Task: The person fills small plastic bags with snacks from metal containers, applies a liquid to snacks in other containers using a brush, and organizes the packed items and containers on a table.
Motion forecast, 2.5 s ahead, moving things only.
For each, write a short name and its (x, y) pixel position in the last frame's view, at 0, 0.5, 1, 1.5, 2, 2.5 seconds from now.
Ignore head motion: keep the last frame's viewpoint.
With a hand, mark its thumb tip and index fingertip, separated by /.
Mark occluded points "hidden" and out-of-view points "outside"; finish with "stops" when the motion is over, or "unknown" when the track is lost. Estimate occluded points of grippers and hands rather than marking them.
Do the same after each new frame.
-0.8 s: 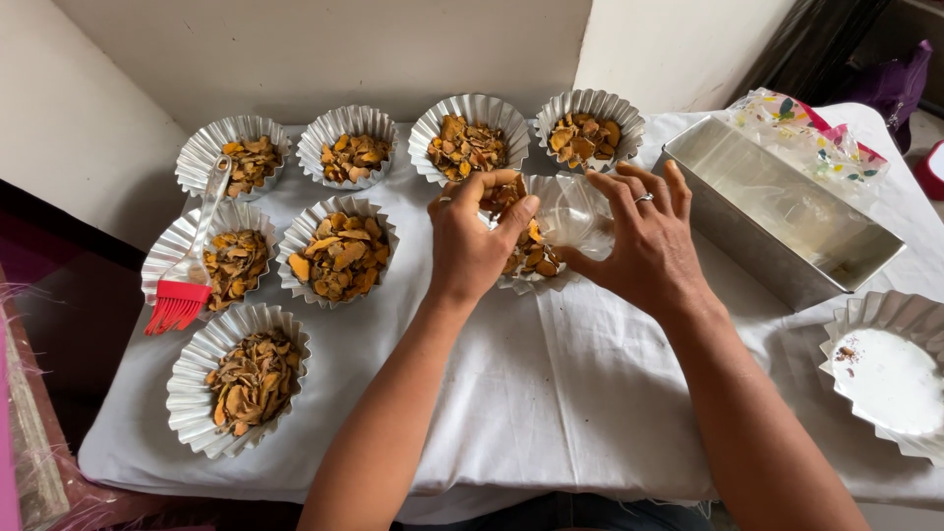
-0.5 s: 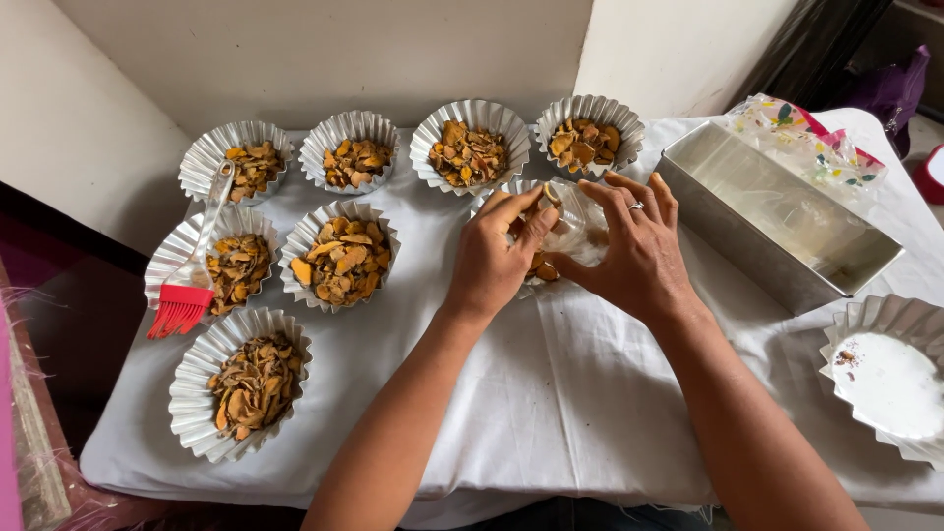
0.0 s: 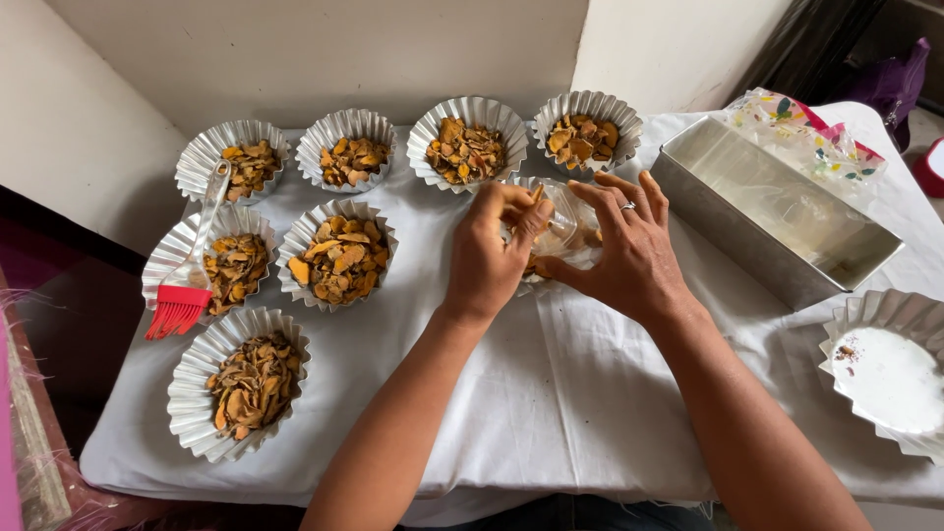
small clear plastic cup: (566, 224) (630, 180) (617, 186) (606, 196) (599, 199) (597, 202)
fluted metal tin with a few snack chips: (533, 236) (533, 236) (534, 261) (533, 250) stops
pinch of brown snack chips: (534, 211) (622, 190) (614, 192) (607, 199) (603, 204) (601, 205)
left hand: (547, 204)/(531, 199) (528, 206)/(524, 194) (541, 296)/(520, 231) (556, 270)/(518, 226) (532, 273)/(516, 248) (522, 265)/(515, 256)
right hand: (536, 268)/(573, 185) (582, 221)/(647, 145) (582, 227)/(642, 151) (582, 239)/(627, 158) (575, 244)/(616, 162) (573, 245)/(614, 163)

